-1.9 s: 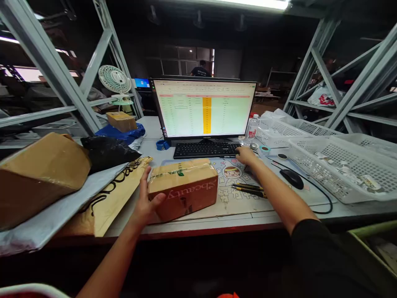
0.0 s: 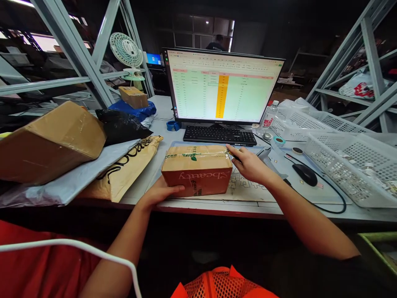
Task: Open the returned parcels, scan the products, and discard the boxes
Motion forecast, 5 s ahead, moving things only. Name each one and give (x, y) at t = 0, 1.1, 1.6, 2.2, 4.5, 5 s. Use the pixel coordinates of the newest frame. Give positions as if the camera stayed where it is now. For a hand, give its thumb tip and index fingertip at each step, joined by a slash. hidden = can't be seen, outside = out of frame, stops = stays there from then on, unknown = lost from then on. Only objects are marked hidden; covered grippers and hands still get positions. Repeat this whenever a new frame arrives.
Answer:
brown cardboard box with green-printed tape: (197, 170) (192, 166) (220, 169) (205, 173) (195, 173) (202, 172)
yellow and black utility knife: (236, 156) (251, 174) (271, 179) (254, 169) hidden (239, 182)
left hand: (187, 186)/(184, 168) (203, 196)/(171, 176) (196, 164)/(185, 148) (193, 189)/(194, 171) (180, 180)/(166, 146) (207, 173)/(198, 161)
right hand: (233, 160)/(226, 145) (243, 170)/(241, 154) (260, 177)/(260, 160) (246, 172)/(240, 154) unknown

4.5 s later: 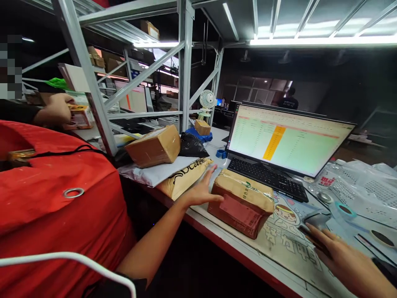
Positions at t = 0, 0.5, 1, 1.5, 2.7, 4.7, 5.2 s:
brown cardboard box with green-printed tape: (241, 203) (247, 204) (249, 204) (244, 204) (238, 198) hidden hidden
left hand: (228, 203)/(222, 169) (252, 207)/(245, 192) (253, 208)/(244, 196) (256, 202)/(243, 186) (245, 197)/(247, 180) unknown

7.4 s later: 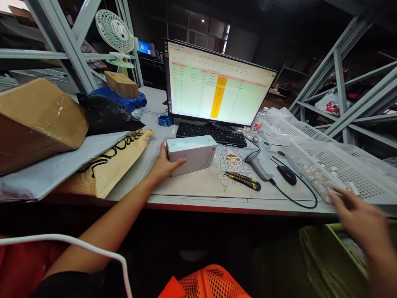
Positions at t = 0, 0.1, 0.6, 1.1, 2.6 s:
gray barcode scanner: (257, 164) (257, 164) (246, 160) (243, 156) (263, 160)
left hand: (186, 157)/(171, 138) (186, 161)/(173, 143) (186, 162)/(172, 145) stops

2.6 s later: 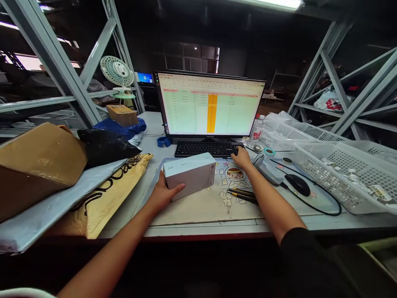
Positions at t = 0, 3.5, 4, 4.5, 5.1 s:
gray barcode scanner: (269, 171) (269, 171) (269, 171) (269, 171) (260, 164)
brown cardboard box with white labels and clear tape: (38, 166) hidden hidden (57, 157) (191, 177)

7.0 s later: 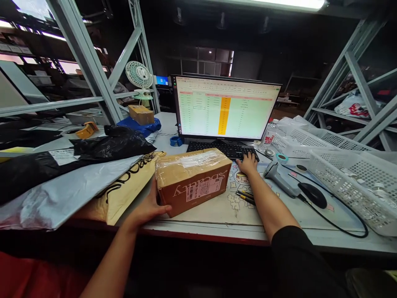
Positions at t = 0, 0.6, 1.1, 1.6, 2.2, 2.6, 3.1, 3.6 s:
yellow and black utility knife: (246, 197) (246, 197) (246, 197) (250, 188) (227, 159) (230, 159) (227, 156) (234, 171)
brown cardboard box with white labels and clear tape: (193, 180) (195, 180) (194, 178) (192, 174) (191, 173) (190, 171) (190, 171) (191, 177)
left hand: (173, 205)/(163, 172) (172, 206)/(162, 170) (169, 200)/(158, 168) (165, 151)/(164, 144) (167, 150)/(171, 144) (167, 150)/(171, 144) (165, 149)/(171, 144) (168, 151)/(175, 147)
right hand: (238, 159)/(244, 154) (234, 159)/(239, 154) (234, 160)/(235, 156) (250, 190)/(247, 185) (225, 160)/(222, 153) (226, 159)/(225, 150) (225, 158)/(225, 150) (232, 173)/(230, 163)

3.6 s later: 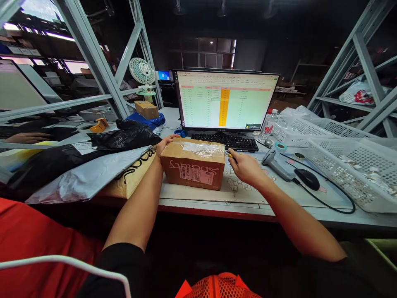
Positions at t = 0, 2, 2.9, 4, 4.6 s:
yellow and black utility knife: (230, 155) (265, 174) (255, 184) (190, 160) (261, 176)
brown cardboard box with white labels and clear tape: (194, 163) (210, 172) (209, 171) (200, 174) (207, 171)
left hand: (172, 140)/(178, 137) (218, 175)/(215, 155) (210, 170)/(204, 151) (208, 173)/(204, 164) (202, 150)/(201, 140)
right hand: (230, 158)/(229, 149) (248, 165)/(247, 156) (242, 180)/(236, 163) (206, 157)/(206, 155) (263, 179)/(256, 171)

